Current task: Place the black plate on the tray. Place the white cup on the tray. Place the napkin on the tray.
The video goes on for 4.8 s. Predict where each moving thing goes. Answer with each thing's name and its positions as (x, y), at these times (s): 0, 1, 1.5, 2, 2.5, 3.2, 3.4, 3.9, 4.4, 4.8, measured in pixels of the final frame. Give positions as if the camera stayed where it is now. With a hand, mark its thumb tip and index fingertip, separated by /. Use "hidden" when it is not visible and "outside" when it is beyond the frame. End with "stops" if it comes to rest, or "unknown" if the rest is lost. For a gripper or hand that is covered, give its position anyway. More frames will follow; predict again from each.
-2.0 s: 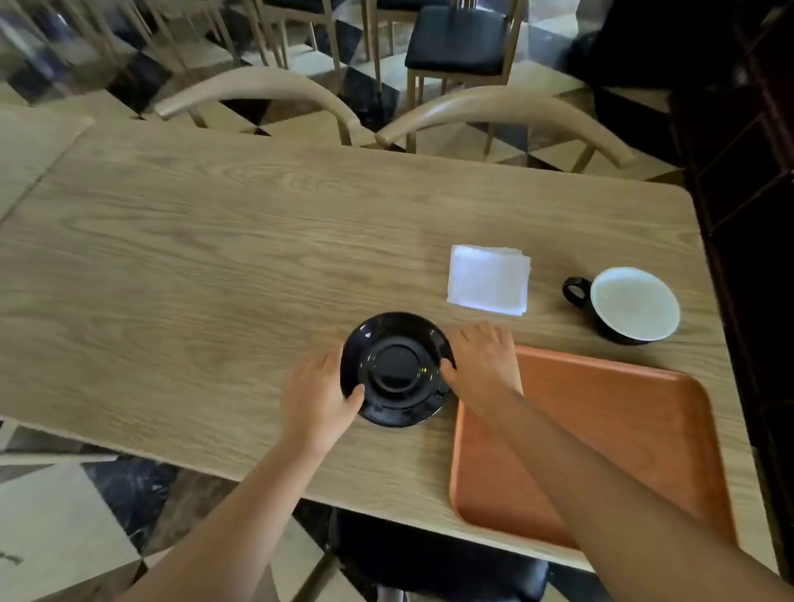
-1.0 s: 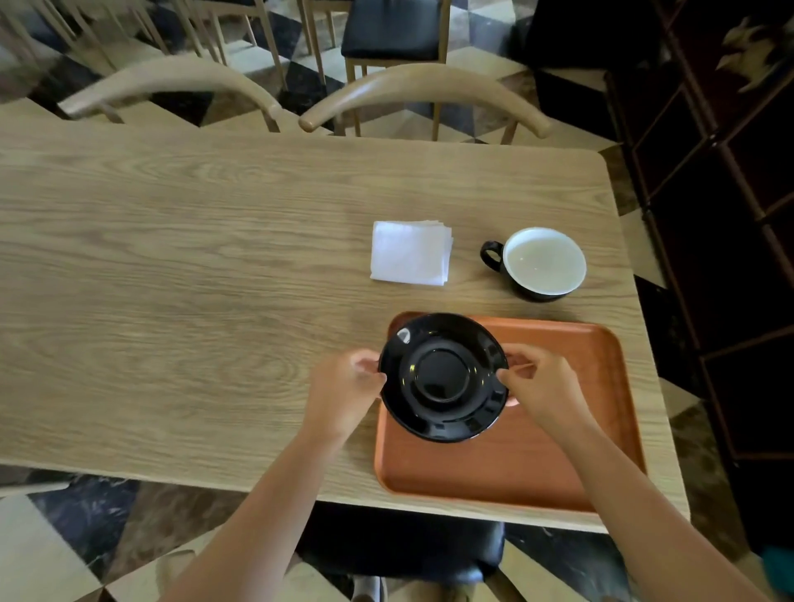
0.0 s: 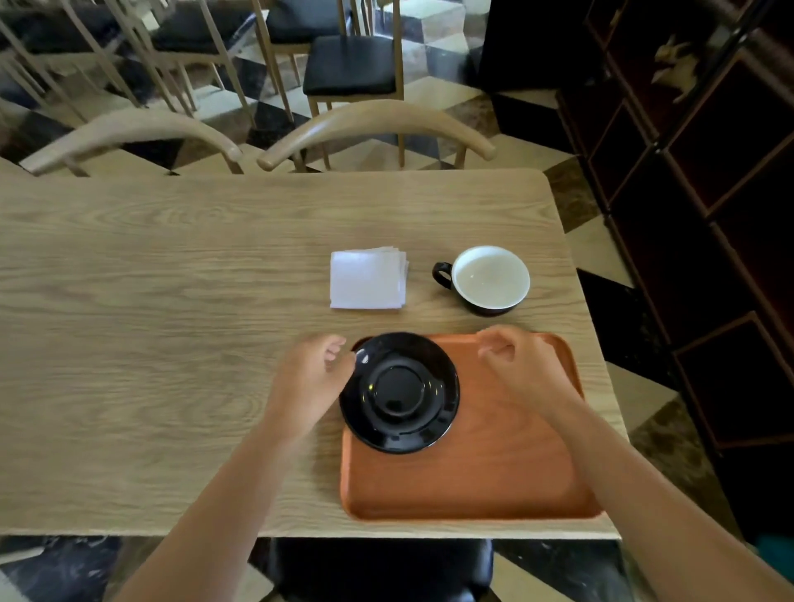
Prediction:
cup, white inside and black outside: (490, 279) (499, 295) (538, 361) (540, 350) (547, 350) stops
white folded napkin: (368, 278) (368, 278) (368, 278) (368, 278) (368, 278) (365, 279) (362, 280) (345, 305) (466, 450) (530, 461)
left hand: (350, 354)/(345, 339) (478, 334)/(470, 307) (524, 400)/(504, 378) (530, 388)/(511, 364) (401, 303)/(394, 283) (342, 274)/(339, 272) (341, 279)/(340, 286) (315, 319)/(328, 308) (411, 444)/(426, 439) (489, 489)/(494, 459)
right hand: (481, 352)/(473, 337) (527, 347)/(532, 324) (567, 402)/(571, 380) (574, 401)/(574, 367) (435, 296)/(436, 272) (389, 286)/(392, 255) (389, 285)/(390, 259) (375, 291)/(382, 262) (504, 441)/(510, 403) (565, 470)/(558, 415)

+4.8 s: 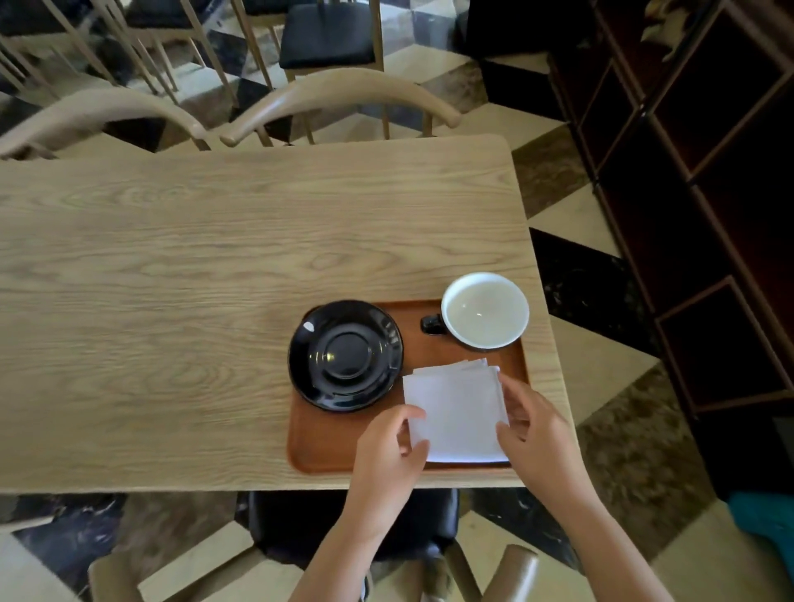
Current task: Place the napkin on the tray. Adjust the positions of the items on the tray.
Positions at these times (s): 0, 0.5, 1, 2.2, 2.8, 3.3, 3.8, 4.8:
black saucer plate: (346, 355) (346, 355) (346, 355) (346, 377) stops
cup, white inside and black outside: (484, 312) (484, 312) (484, 312) (484, 312) (484, 312) (479, 311) (469, 316) (458, 322)
white folded napkin: (455, 413) (472, 415) (468, 416) (472, 415) (472, 415) (472, 415) (472, 415) (468, 410)
left hand: (423, 441)/(428, 414) (432, 445)/(443, 418) (447, 450)/(449, 412) (318, 454)/(318, 422) (358, 407)/(350, 372) (457, 328)/(442, 305) (432, 321)/(437, 295) (473, 462)/(479, 422)
right hand: (496, 423)/(492, 372) (511, 430)/(505, 378) (493, 441)/(490, 415) (396, 432)/(394, 405) (412, 398)/(410, 370) (503, 324)/(520, 282) (516, 321)/(503, 282) (501, 432)/(493, 407)

